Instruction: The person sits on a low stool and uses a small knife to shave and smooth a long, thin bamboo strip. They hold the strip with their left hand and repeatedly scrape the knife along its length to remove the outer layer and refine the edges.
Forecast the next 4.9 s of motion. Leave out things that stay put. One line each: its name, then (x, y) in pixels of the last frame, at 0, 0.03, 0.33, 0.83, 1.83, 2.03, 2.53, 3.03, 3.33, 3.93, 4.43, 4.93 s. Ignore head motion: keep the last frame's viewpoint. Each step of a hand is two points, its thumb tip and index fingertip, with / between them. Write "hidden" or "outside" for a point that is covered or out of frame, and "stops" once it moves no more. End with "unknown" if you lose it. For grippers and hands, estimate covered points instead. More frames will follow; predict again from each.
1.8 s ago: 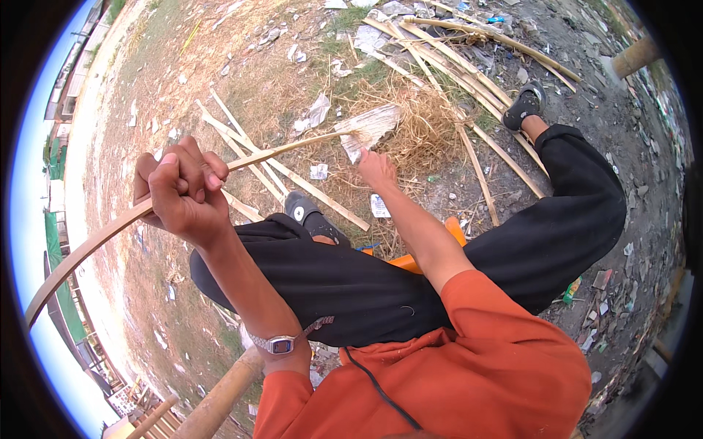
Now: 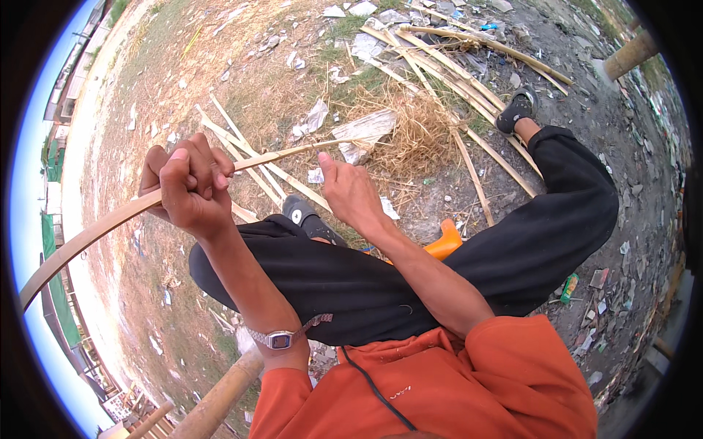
small blue-handled knife: (319, 151) (316, 150) (312, 154) (326, 155) (343, 167) (344, 149) (302, 155) (312, 151) (320, 150) (311, 146) (328, 154) (333, 145)
left hand: (181, 148)/(182, 186) (181, 149)/(182, 186) (185, 149)/(185, 189) (184, 147)/(185, 186) (185, 141)/(185, 180) (156, 129)/(177, 174) (167, 123)/(188, 165) (164, 136)/(182, 173) (165, 133)/(187, 171) (138, 133)/(174, 154) (149, 142)/(190, 171) (156, 130)/(196, 164)
right hand: (326, 156)/(330, 184) (325, 155)/(329, 183) (323, 158)/(328, 183) (332, 158)/(335, 181) (347, 170)/(348, 191) (346, 157)/(343, 179) (312, 159)/(319, 178) (317, 161)/(325, 178) (323, 156)/(330, 176) (317, 151)/(323, 170) (334, 156)/(340, 175) (339, 147)/(341, 171)

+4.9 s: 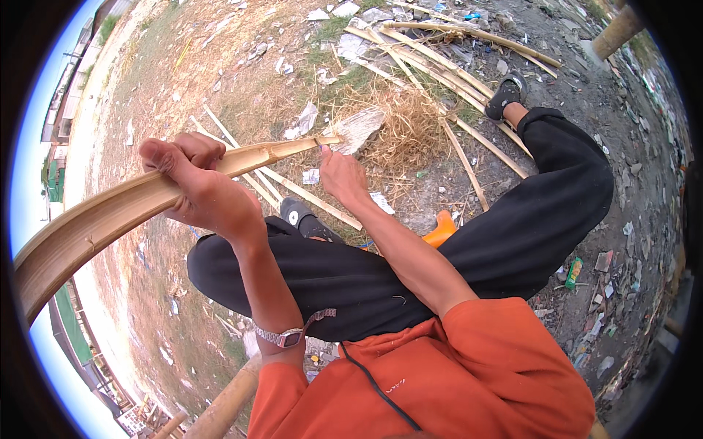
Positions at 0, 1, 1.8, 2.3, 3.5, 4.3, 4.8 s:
long bamboo strip: (236, 161) (235, 151) (240, 150) (251, 147) (240, 147) (251, 165) (244, 168)
small blue-handled knife: (321, 146) (313, 146) (319, 145) (347, 143) (348, 143) (336, 153) (351, 175)
left hand: (144, 142)/(182, 170) (125, 159)/(173, 179) (119, 177)/(172, 179) (124, 183)/(181, 181) (127, 217)/(185, 185) (192, 166)/(205, 208) (179, 161)/(195, 205)
right hand: (326, 147)/(332, 171) (321, 146)/(327, 168) (325, 146)/(330, 164) (351, 146)/(353, 169) (350, 143)/(356, 164) (337, 153)/(342, 179) (355, 171)/(362, 191)

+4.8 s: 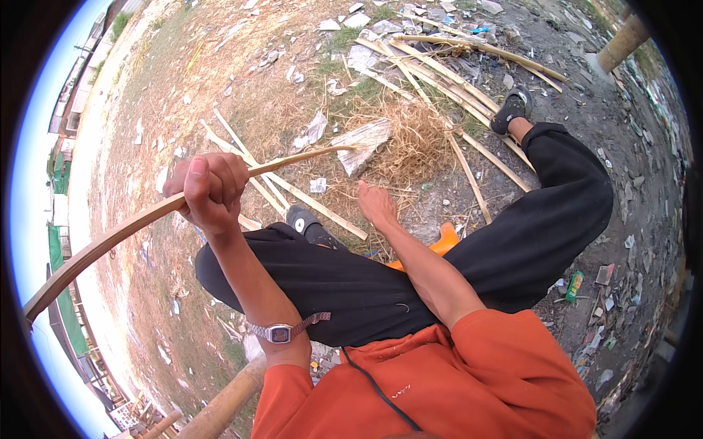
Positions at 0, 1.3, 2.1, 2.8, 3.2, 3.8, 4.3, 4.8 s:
long bamboo strip: (259, 170) (249, 154) (259, 154) (252, 156) (261, 158) (254, 157) (259, 155) (264, 158)
small blue-handled knife: (358, 181) (335, 143) (349, 146) (358, 136) (333, 170) (335, 149) (338, 147) (314, 152)
left hand: (197, 161)/(209, 203) (171, 148)/(191, 190) (182, 149)/(201, 192) (180, 146)/(198, 191) (204, 135)/(213, 180) (193, 137)/(208, 182) (185, 141)/(203, 185) (200, 153)/(212, 196)
right hand: (361, 177)/(367, 198) (339, 145)/(344, 168) (352, 148)/(357, 169) (356, 136)/(369, 157) (337, 168)/(345, 195) (338, 151)/(344, 174) (340, 151)/(343, 173) (321, 153)/(331, 184)

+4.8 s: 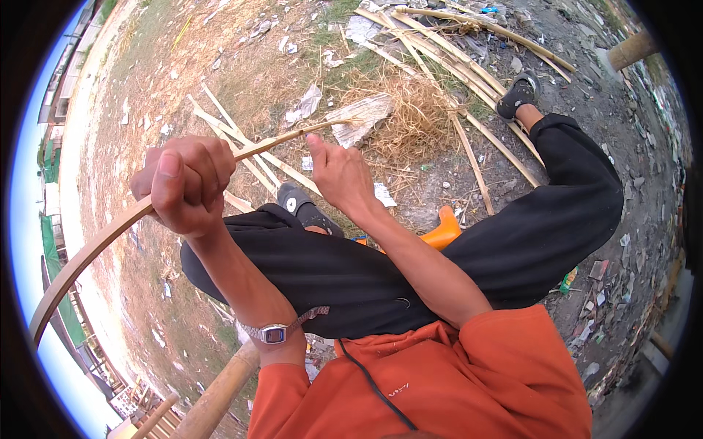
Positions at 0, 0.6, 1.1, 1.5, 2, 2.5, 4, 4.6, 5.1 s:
long bamboo strip: (246, 153) (252, 147) (254, 154) (249, 145) (247, 138) (215, 146) (251, 153) (280, 154) (255, 157)
small blue-handled knife: (306, 135) (310, 137) (330, 136) (336, 130) (340, 129) (353, 122) (313, 141) (343, 141) (318, 138)
left hand: (167, 154)/(188, 201) (173, 158)/(191, 200) (168, 156)/(191, 201) (162, 147)/(188, 197) (160, 144)/(183, 196) (88, 172)/(141, 170) (151, 124)/(155, 167) (181, 106)/(162, 152) (150, 122)/(164, 170)
right hand: (315, 136)/(326, 170) (317, 140)/(324, 173) (336, 139)/(340, 168) (340, 135)/(340, 158) (346, 135)/(349, 156) (355, 124)/(361, 151) (325, 149)/(334, 173) (352, 147)/(358, 175) (330, 142)/(339, 167)

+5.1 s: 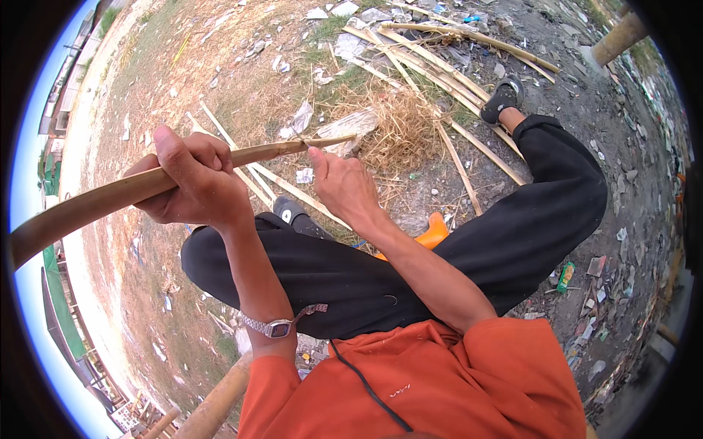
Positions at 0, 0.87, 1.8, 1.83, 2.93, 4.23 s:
long bamboo strip: (246, 156) (257, 148) (246, 148) (249, 145) (230, 144) (229, 163)
small blue-handled knife: (308, 147) (337, 152) (350, 142) (353, 143) (346, 135) (328, 142)
left hand: (163, 125)/(172, 164) (178, 118)/(174, 154) (169, 122)/(169, 160) (170, 119)/(170, 156) (145, 120)/(163, 160) (160, 130)/(168, 169)
right hand: (317, 150)/(328, 173) (345, 155)/(351, 176) (350, 145)/(357, 161) (353, 144)/(360, 159) (352, 137)/(357, 157) (336, 140)/(339, 169)

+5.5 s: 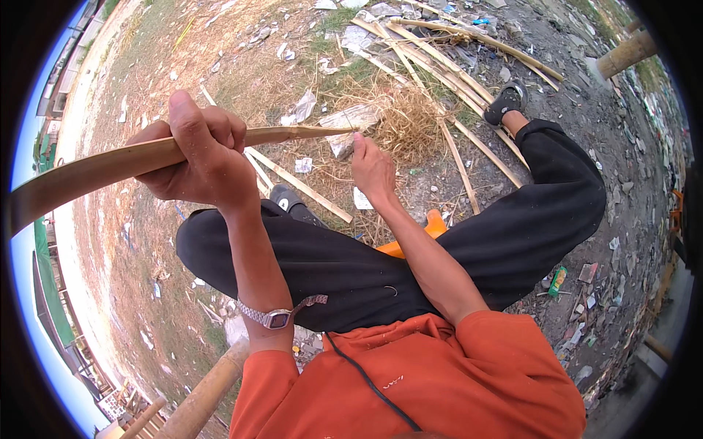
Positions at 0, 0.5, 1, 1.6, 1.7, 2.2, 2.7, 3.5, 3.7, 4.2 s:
long bamboo strip: (258, 136) (253, 136) (251, 140) (258, 130) (262, 129) (246, 133) (253, 130) (232, 133) (229, 137) (199, 142)
small blue-handled knife: (355, 132) (349, 134) (347, 135) (359, 132) (355, 131) (381, 108) (362, 135) (359, 117) (339, 125) (344, 144)
left hand: (185, 93)/(169, 131) (176, 103)/(162, 132) (176, 105)/(162, 137) (186, 91)/(176, 125) (192, 89)/(182, 124) (164, 107)/(169, 139) (167, 95)/(169, 133) (173, 96)/(176, 126) (168, 101)/(174, 131) (179, 99)/(182, 126)
right hand: (358, 141)/(361, 156) (349, 137)/(358, 147) (352, 135)/(361, 146) (361, 133)/(368, 142) (360, 133)/(369, 141) (374, 114)/(381, 109) (362, 136)/(369, 147) (362, 121)/(374, 128) (346, 127)/(347, 140) (347, 147)/(350, 154)

